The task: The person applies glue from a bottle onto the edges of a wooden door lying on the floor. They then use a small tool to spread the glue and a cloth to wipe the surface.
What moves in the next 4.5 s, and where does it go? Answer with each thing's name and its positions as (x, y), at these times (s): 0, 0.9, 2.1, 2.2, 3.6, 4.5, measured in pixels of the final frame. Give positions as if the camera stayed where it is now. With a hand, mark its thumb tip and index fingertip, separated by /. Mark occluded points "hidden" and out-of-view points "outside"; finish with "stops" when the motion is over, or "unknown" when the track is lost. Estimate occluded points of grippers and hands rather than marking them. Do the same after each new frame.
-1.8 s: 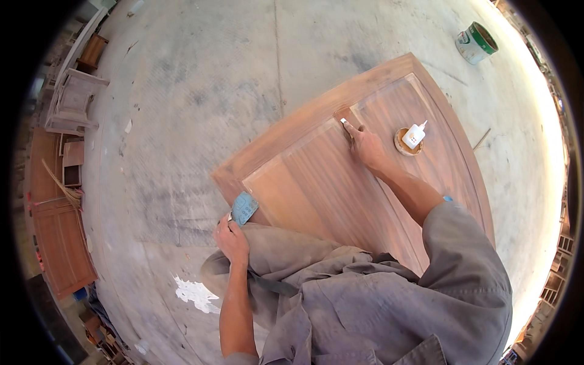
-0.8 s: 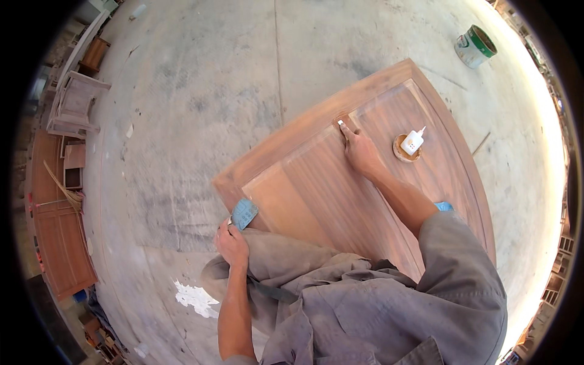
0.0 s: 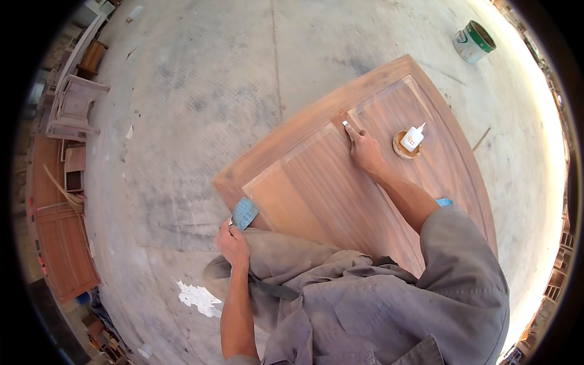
yellow-handled metal scraper knife: (349, 130) (352, 126) (305, 163) (303, 161) (312, 136) (314, 133)
folded blue sandpaper: (245, 214) (245, 214) (304, 211) (303, 211) (296, 209) (296, 209)
left hand: (232, 227)/(229, 220) (233, 227)/(229, 219) (310, 173)/(311, 164) (307, 171)/(307, 161) (310, 143)/(323, 127) (313, 140)/(326, 124)
right hand: (354, 140)/(346, 124) (357, 135)/(350, 122) (328, 153)/(327, 144) (339, 135)/(340, 122) (368, 113)/(378, 99) (367, 114)/(378, 100)

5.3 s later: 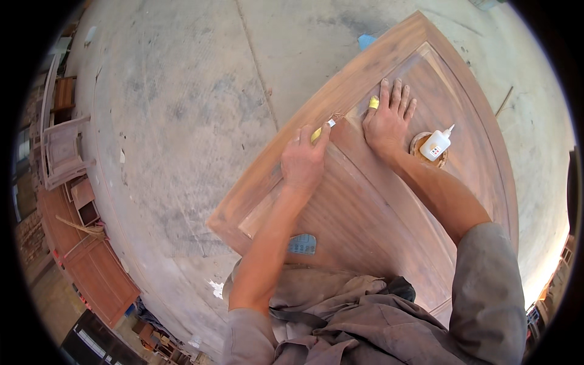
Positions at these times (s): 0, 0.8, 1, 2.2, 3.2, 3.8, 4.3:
yellow-handled metal scraper knife: (317, 134) (307, 147) (314, 135) (360, 203) (362, 234) stops
folded blue sandpaper: (302, 244) (302, 244) (302, 244) (302, 244) (341, 192) (313, 170) (349, 175)
left hand: (313, 148)/(326, 128) (310, 153)/(322, 132) (310, 150)/(322, 129) (358, 211)/(361, 195) (333, 211)/(334, 187) (321, 166)/(316, 159) (341, 178)/(334, 145)

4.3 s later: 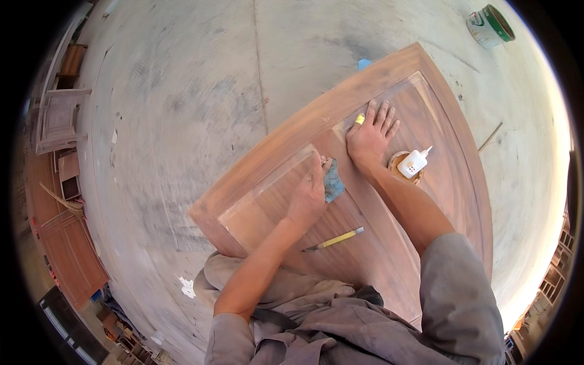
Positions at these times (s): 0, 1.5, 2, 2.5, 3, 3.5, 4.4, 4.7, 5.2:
folded blue sandpaper: (331, 180) (327, 157) (335, 158) (339, 165) (343, 165) (343, 157) (322, 157) (320, 154) (315, 162)
left hand: (323, 184)/(321, 151) (322, 169)/(320, 142) (327, 166)/(327, 141) (327, 164)/(330, 139) (331, 161)/(335, 138) (329, 158)/(339, 134) (320, 158)/(320, 131) (320, 153)/(318, 127) (302, 169)/(307, 142)

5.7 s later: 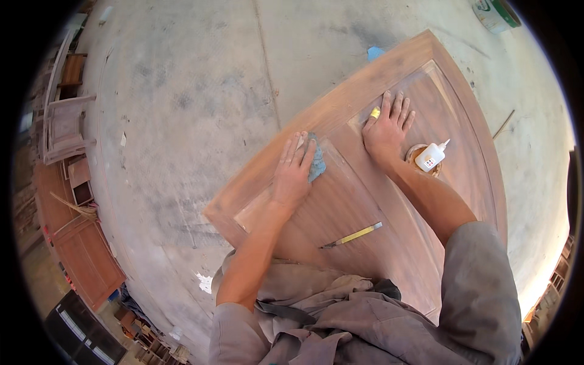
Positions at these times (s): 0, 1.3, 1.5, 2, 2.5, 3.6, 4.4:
folded blue sandpaper: (316, 160) (319, 158) (326, 151) (348, 140) (335, 152) (313, 157) (360, 199)
left hand: (308, 166)/(314, 140) (315, 160)/(321, 136) (314, 159)/(322, 134) (331, 149)/(338, 124) (327, 151)/(334, 128) (303, 164)/(309, 137) (347, 204)/(348, 180)

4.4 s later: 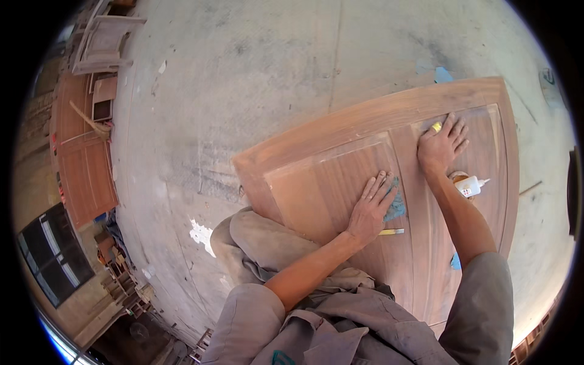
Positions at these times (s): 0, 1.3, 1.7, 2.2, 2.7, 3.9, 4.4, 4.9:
folded blue sandpaper: (394, 201) (278, 168) (286, 188) (228, 230) (223, 228) (228, 223) stops
white glue bottle: (468, 187) (468, 187) (468, 187) (468, 187) (468, 187) (473, 177) (476, 166) (349, 164)
left hand: (380, 201)/(391, 178) (269, 177)/(262, 157) (274, 194)/(270, 173) (229, 235)/(222, 227) (225, 230)/(224, 229) (228, 226)/(226, 225) stops
right hand: (434, 125)/(453, 112) (452, 112)/(465, 102) (444, 111)/(453, 95) (259, 172)/(254, 146) (272, 165)/(267, 142) (474, 176)/(481, 177) (478, 161)/(481, 160) (360, 159)/(360, 142)

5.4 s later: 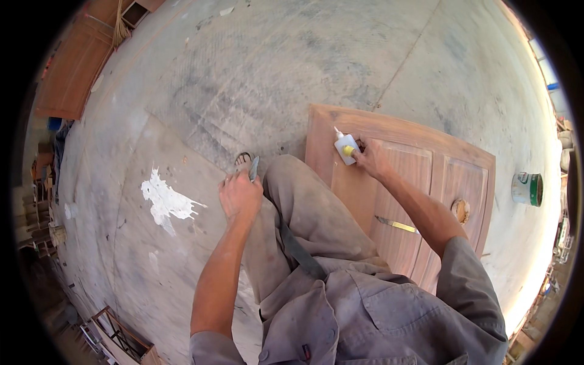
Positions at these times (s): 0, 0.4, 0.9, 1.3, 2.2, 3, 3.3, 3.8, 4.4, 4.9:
white glue bottle: (347, 149) (345, 146) (347, 149) (346, 147) (337, 133) (347, 145) (350, 148) (351, 150) (349, 135) (348, 133)
right hand: (351, 151)/(349, 141) (351, 147)/(348, 139) (351, 149)/(350, 143) (351, 147)/(350, 140) (341, 134)/(340, 129) (351, 145)/(347, 140) (354, 147)/(351, 142) (354, 149)/(351, 144) (354, 135)/(350, 130) (351, 132)/(350, 129)

